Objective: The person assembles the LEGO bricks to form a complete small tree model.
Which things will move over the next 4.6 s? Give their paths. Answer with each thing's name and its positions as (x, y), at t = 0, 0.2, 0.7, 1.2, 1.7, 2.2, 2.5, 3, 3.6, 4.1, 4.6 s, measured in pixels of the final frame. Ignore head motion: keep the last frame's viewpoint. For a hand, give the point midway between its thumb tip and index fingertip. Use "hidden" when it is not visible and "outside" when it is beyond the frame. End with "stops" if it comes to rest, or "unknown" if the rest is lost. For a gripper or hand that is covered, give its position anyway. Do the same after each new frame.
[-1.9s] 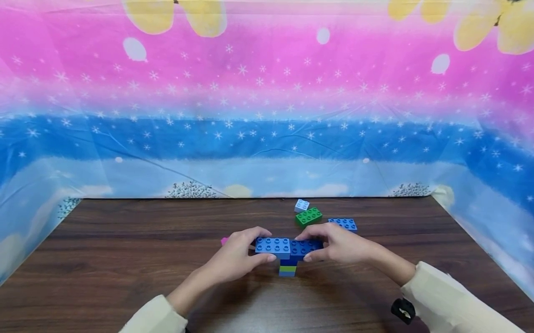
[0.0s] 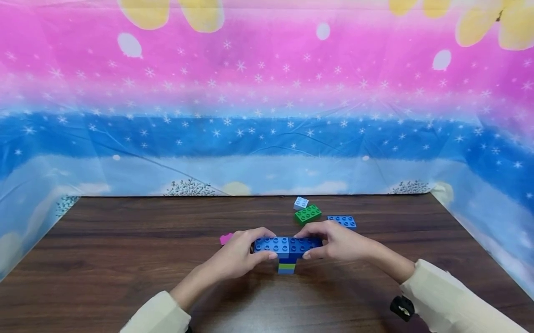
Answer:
right hand: (292, 243) (292, 243) (293, 240) (310, 221) (323, 218) (327, 219) (327, 220) (329, 223) (333, 223) (332, 225) (328, 225)

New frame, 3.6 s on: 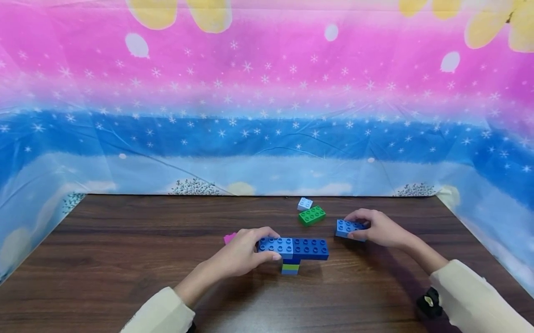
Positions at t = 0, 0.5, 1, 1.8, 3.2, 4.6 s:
light blue 2x4 brick: (350, 228) (350, 229) (346, 230) (329, 230) (304, 239) (304, 241)
right hand: (337, 224) (336, 226) (333, 227) (316, 227) (292, 236) (292, 238)

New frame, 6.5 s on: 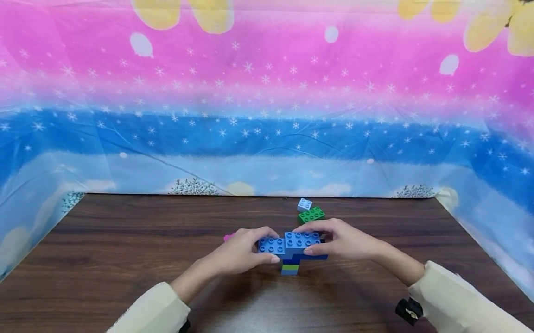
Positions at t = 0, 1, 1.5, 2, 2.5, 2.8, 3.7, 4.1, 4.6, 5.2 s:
pink 2x2 brick: (228, 238) (228, 238) (233, 242) (232, 243) (230, 244) (230, 242) (250, 237) (260, 238) (273, 239) (276, 241)
left hand: (274, 244) (232, 231) (233, 233) (233, 236) (231, 237) (232, 236) (251, 235) (261, 237) (273, 238) (277, 238)

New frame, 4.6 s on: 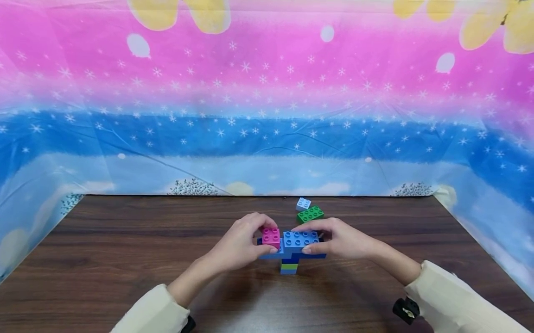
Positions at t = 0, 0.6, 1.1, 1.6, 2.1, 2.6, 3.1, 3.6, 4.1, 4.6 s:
right hand: (292, 236) (292, 236) (292, 236) (292, 236) (292, 236) (292, 236) (292, 236) (293, 235) (305, 216) (308, 213)

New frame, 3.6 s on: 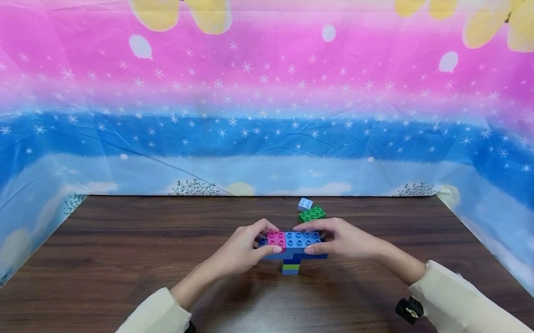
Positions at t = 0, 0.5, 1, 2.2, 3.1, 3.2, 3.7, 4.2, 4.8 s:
green 2x4 brick: (312, 215) (312, 215) (312, 215) (313, 216) (316, 221) (316, 221) (320, 217) (318, 215) (304, 226)
right hand: (294, 235) (306, 216) (310, 213) (303, 214) (307, 218) (308, 218) (311, 213) (311, 212) (296, 222)

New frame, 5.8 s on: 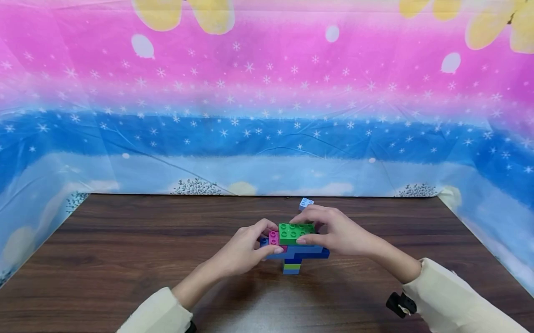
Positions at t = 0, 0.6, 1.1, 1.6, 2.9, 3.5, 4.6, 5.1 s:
right hand: (287, 230) (289, 229) (297, 228) (300, 227) (300, 230) (300, 230) (311, 209) (306, 205)

